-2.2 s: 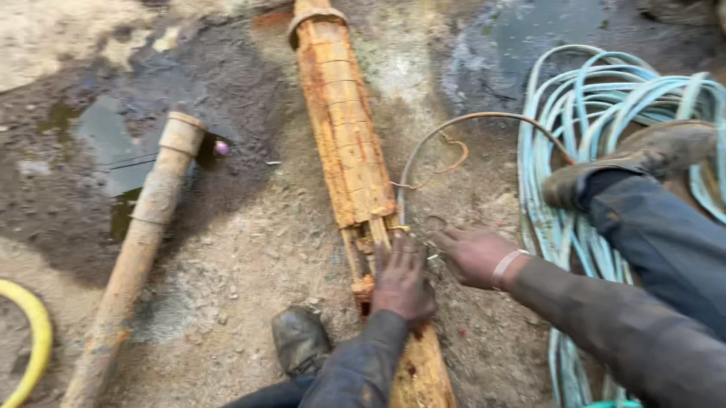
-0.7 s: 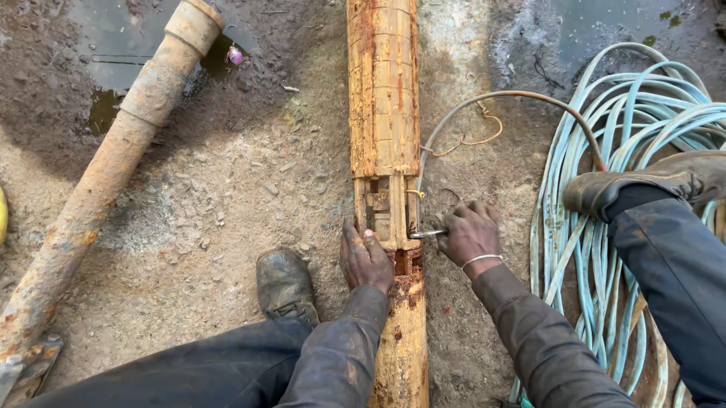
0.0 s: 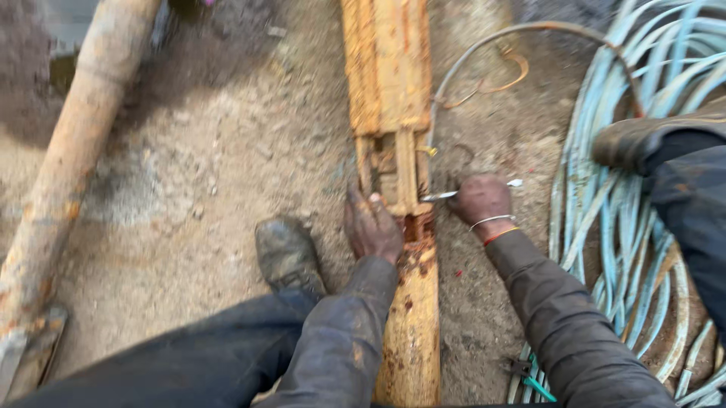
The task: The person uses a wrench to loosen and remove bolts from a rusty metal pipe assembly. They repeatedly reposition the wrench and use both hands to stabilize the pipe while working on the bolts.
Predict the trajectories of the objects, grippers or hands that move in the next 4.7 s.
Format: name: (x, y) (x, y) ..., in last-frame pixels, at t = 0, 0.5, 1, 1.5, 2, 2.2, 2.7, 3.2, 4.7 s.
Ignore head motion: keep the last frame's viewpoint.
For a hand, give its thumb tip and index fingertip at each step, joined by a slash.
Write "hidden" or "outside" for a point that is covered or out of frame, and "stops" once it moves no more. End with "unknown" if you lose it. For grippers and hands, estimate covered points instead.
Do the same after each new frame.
silver combination wrench: (471, 190) (491, 197) (466, 195) (456, 172) (451, 165) (459, 181) (470, 139) (437, 162) (474, 152)
right hand: (440, 186)/(458, 183) (461, 188)/(477, 195) (451, 175)/(465, 180) (491, 154)/(485, 124) (448, 170)/(446, 139) (457, 183)/(456, 169) (453, 140)/(442, 148) (416, 162)/(423, 168) (411, 175)/(425, 191)

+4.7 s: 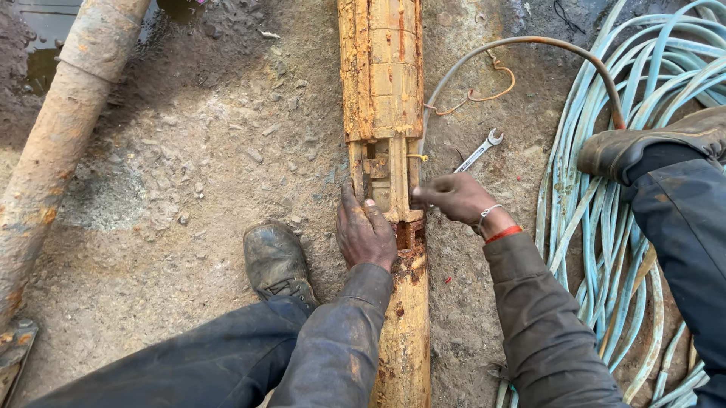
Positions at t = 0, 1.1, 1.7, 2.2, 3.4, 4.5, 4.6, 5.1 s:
silver combination wrench: (467, 162) (455, 162) (465, 181) (476, 171) (475, 174) (460, 145) (443, 133) (443, 133)
right hand: (406, 184)/(419, 199) (435, 165)/(426, 165) (441, 165)/(429, 186) (468, 144)/(448, 167) (473, 146)/(453, 163) (446, 166)/(460, 179) (415, 189)/(433, 193) (406, 201)/(406, 199)

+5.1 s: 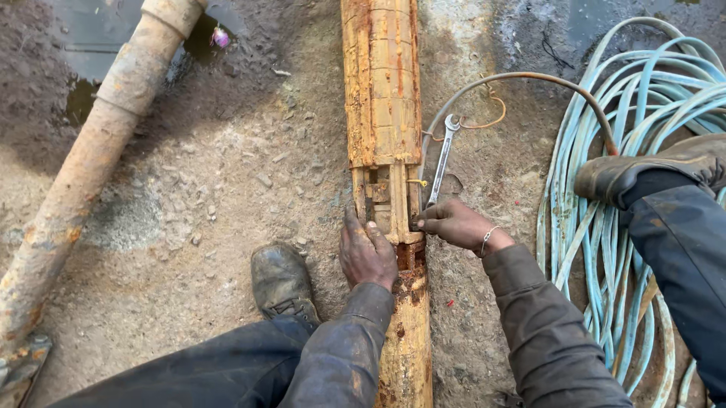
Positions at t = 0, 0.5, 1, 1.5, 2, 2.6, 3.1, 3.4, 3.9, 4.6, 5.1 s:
left hand: (370, 221)/(343, 207) (370, 224)/(344, 208) (337, 228)/(320, 206) (326, 213)/(289, 194) (360, 219)/(302, 198) (360, 216)/(301, 193) stops
right hand: (407, 224)/(408, 223) (403, 227)/(406, 226) (408, 229)/(410, 228) (428, 227)/(442, 231) (429, 228)/(444, 226) (432, 227)/(444, 229) (429, 222)/(438, 227) (425, 222)/(428, 225) (431, 222)/(452, 226) (434, 225)/(449, 229) (424, 198)/(430, 206)

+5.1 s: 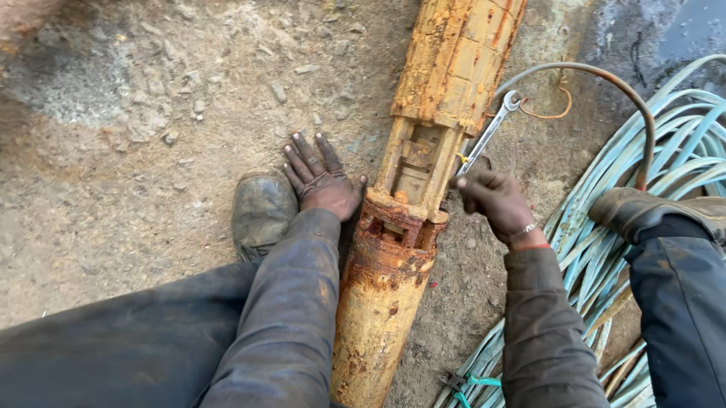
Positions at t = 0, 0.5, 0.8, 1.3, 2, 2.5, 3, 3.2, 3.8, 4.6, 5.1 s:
silver combination wrench: (485, 136) (495, 150) (539, 157) (506, 195) (517, 195) (522, 210) (531, 198) (511, 189) (477, 204) (520, 185) (477, 205)
right hand: (452, 177)/(453, 187) (473, 146)/(474, 154) (502, 167)/(491, 162) (477, 188)/(465, 194) (522, 180)/(501, 185) (496, 194)/(479, 198) (533, 182)/(513, 186) (487, 179)/(474, 185) (487, 185)/(474, 186) (502, 173)/(487, 180) (489, 182)/(473, 179)

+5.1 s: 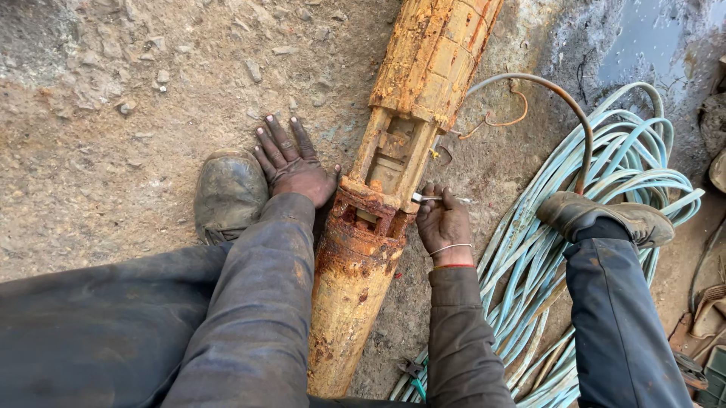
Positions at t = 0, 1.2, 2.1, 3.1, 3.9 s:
silver combination wrench: (441, 199) (483, 199) (481, 180) (443, 192) (445, 191)
right hand: (452, 180)/(438, 175) (481, 182)/(458, 186) (472, 167)/(460, 173) (423, 185)/(427, 187) (407, 193)/(433, 195)

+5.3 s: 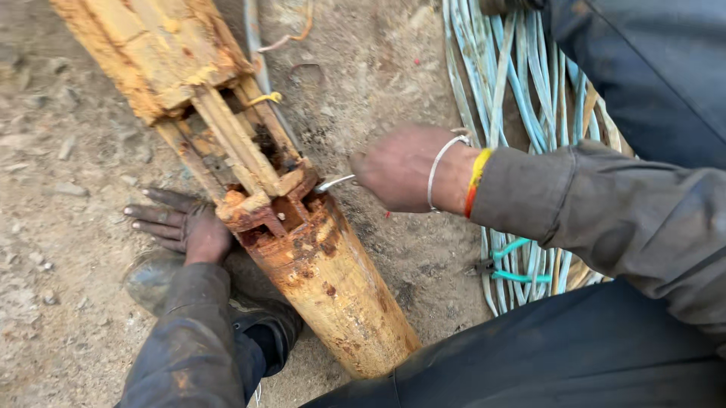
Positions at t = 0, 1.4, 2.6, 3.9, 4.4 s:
silver combination wrench: (380, 167) (229, 167) (265, 186) (286, 165) (299, 147)
left hand: (206, 181)/(123, 177) (236, 158)/(161, 163) (232, 160)/(145, 162) (222, 160)/(133, 161) (223, 160)/(145, 162)
right hand: (372, 174)/(388, 172) (243, 168)/(253, 148) (307, 233)/(290, 188) (302, 199)/(309, 192) (326, 190)/(335, 185)

